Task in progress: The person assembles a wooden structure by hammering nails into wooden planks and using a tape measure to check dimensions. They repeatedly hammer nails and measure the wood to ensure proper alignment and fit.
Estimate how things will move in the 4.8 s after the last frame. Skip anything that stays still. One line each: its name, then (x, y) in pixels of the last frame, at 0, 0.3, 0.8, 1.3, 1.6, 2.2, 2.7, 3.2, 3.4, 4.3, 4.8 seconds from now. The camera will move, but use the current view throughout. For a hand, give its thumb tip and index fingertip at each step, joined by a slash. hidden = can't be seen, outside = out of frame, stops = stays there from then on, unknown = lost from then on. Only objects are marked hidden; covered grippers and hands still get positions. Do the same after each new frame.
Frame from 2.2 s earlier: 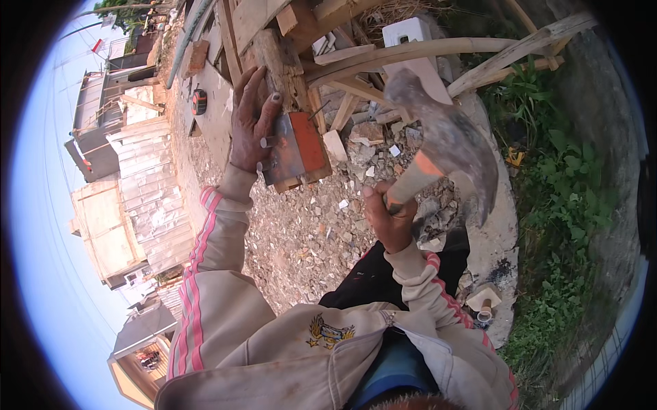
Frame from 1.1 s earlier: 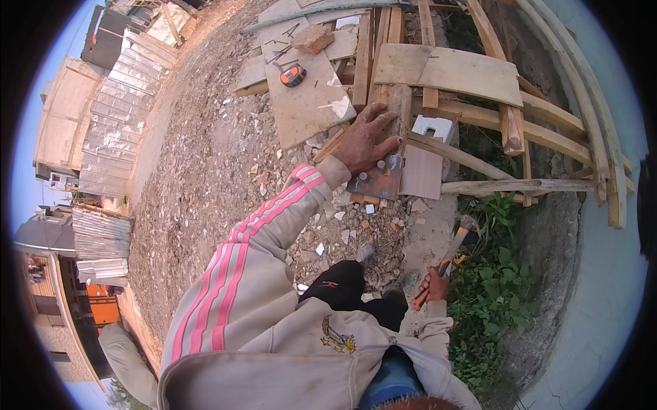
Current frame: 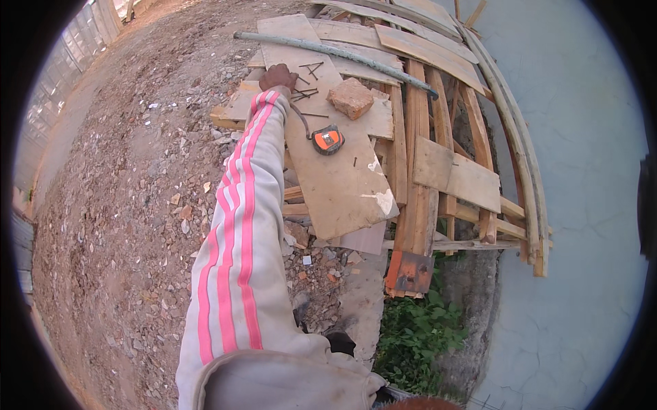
claw hammer with orange and grey handle: hidden hidden hidden (386, 351) (389, 350) (386, 317) (387, 297) (387, 276) stops
long dark metal nail: (296, 87) (304, 99) (320, 121) (400, 259) (374, 351) (366, 279) (375, 268) (379, 264) stops
left hand: (294, 75)/(286, 72) (289, 72)/(281, 71) (313, 126)/(315, 120) (377, 264)/(382, 260) (371, 345)/(371, 343) (359, 281)/(359, 278) (370, 269)/(370, 268) (374, 264)/(373, 263) stops
right hand: (390, 360)/(399, 356) (385, 365)/(394, 363) (372, 378)/(379, 380) (370, 373)/(371, 377) (373, 363)/(374, 367) (374, 330)/(375, 331) (377, 310)/(378, 310) (381, 290)/(383, 292) stops

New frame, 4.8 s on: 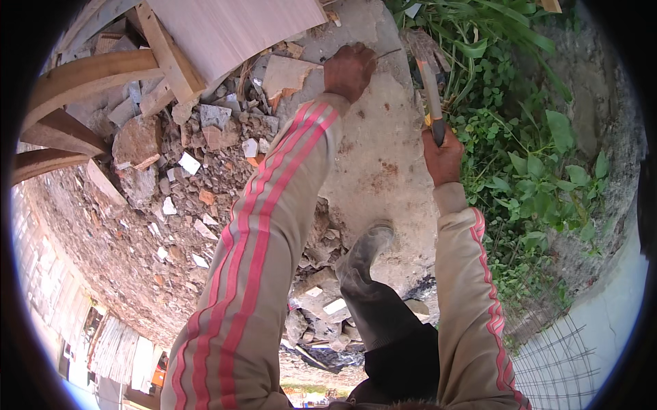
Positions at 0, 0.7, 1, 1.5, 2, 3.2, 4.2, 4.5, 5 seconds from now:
claw hammer with orange and grey handle: (429, 84) (428, 93) (412, 89) (434, 86) (435, 142) hidden hidden hidden hidden
right hand: (426, 130)/(430, 129) (425, 135)/(429, 133) (421, 135)/(426, 133) (426, 130)/(430, 126) (425, 184)/(429, 186) unknown

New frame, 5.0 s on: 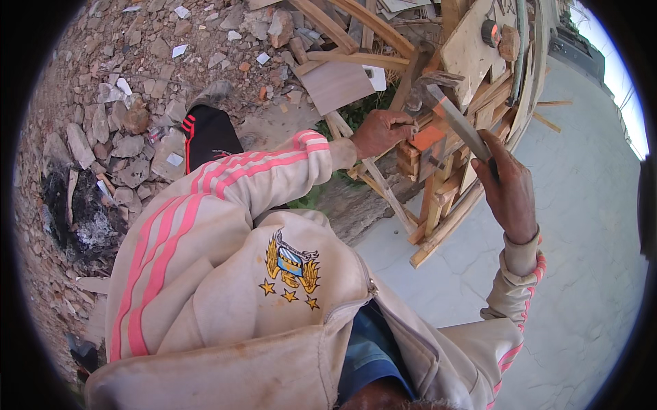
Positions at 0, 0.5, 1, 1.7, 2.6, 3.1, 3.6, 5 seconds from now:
claw hammer with orange and grey handle: (455, 118) (477, 98) (513, 36) (469, 117) (523, 77) (501, 83) (500, 130) (499, 167)
left hand: (415, 133)/(415, 130) (415, 132)/(417, 130) (415, 130)/(415, 128) (416, 136)/(416, 134) (413, 136)/(412, 129) (413, 136)/(414, 132) (409, 141)/(412, 135) (419, 116)/(417, 127)
right hand: (480, 160)/(486, 136) (503, 141)/(505, 106) (521, 98)/(523, 62) (499, 150)/(497, 120) (513, 134)/(523, 101) (512, 136)/(517, 107) (498, 172)/(511, 142) (490, 192)/(496, 180)

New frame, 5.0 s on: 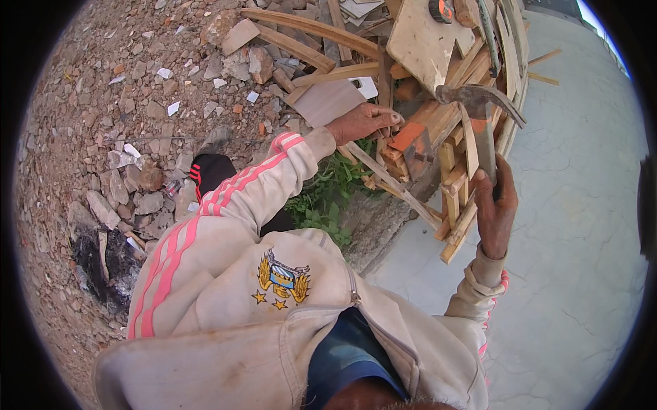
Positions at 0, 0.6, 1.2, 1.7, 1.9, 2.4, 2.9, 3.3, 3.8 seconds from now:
claw hammer with orange and grey handle: (483, 143) (431, 236) (437, 216) (428, 168) (433, 174) (449, 200) (423, 225) (416, 215) (414, 209)
long dark metal nail: (398, 124) (383, 131) (376, 126) (377, 125) (380, 125) (384, 130) (380, 127) (371, 123) (363, 122)
left hand: (395, 116)/(398, 128) (384, 128)/(381, 126) (379, 115)/(374, 118) (383, 116)/(374, 115) (387, 112)/(378, 112) (382, 124)/(378, 117) (372, 124)/(365, 122) (366, 124)/(352, 128) (362, 117)/(360, 123)
right hand: (480, 173)/(486, 158) (419, 240)/(415, 242) (426, 227)/(423, 223) (416, 188)/(419, 191) (425, 193)/(423, 193) (435, 211)/(427, 208) (414, 232)/(407, 230) (406, 225)/(399, 227) (404, 220)/(396, 220)

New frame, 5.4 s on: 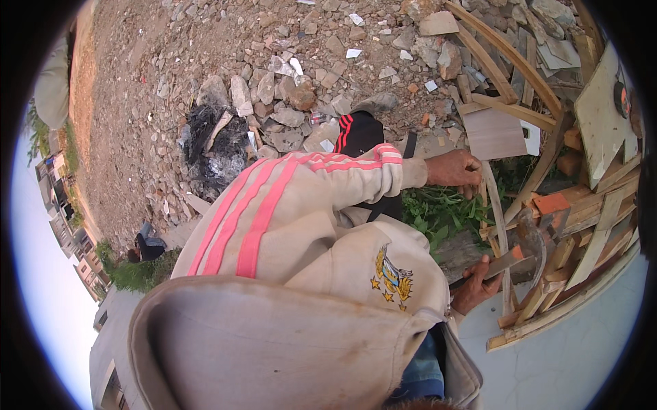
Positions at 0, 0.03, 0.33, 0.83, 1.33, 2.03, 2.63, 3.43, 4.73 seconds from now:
claw hammer with orange and grey handle: (503, 262) (498, 255) (460, 223) (424, 238) (430, 217) (437, 182) (440, 174) (446, 179) (470, 299)
long dark metal nail: hidden hidden (442, 219) (418, 234) (420, 197) (457, 162) (455, 161) (457, 163) hidden
left hand: (480, 179)/(475, 188) (477, 188)/(471, 196) (444, 212)/(442, 217) (418, 230)/(421, 230) (422, 193)/(422, 191) (455, 158)/(455, 158) (454, 159)/(455, 159) (454, 159)/(455, 158) (453, 152)/(454, 146)
right hand: (486, 259)/(485, 260) (481, 253)/(480, 255) (441, 226)/(440, 226) (412, 239)/(405, 240) (420, 219)/(421, 217) (427, 178)/(424, 178) (430, 178)/(433, 179) (435, 181)/(435, 183) (456, 297)/(452, 296)

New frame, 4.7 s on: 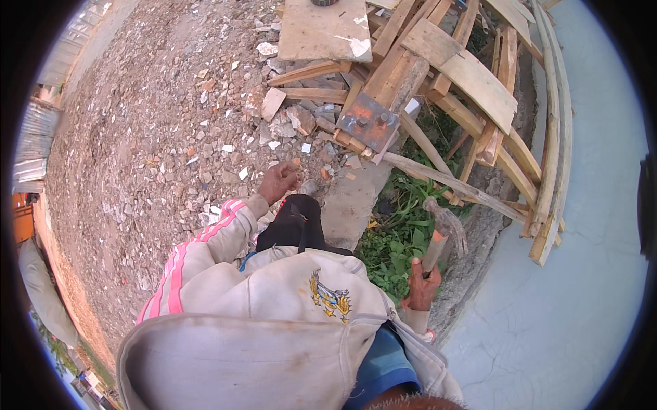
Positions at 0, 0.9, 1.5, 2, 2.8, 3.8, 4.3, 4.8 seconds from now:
claw hammer with orange and grey handle: (434, 249) (361, 61) (287, 67) (248, 30) (275, 55) (269, 36) (323, 78) (288, 67)
long dark metal nail: hidden (353, 124) (361, 122) (363, 119) (373, 124) stops
left hand: (299, 175)/(301, 171) (330, 114)/(340, 112) (341, 123)/(350, 121) (346, 125)/(350, 122) (371, 146)/(368, 126) (387, 148)/(376, 133) stops
right hand: (417, 261)/(416, 265) (354, 87)/(372, 81) (295, 57)/(287, 48) (255, 38)/(254, 25) (279, 49)/(273, 37) (276, 45)/(274, 32) (331, 66)/(324, 59) (300, 57)/(283, 50)

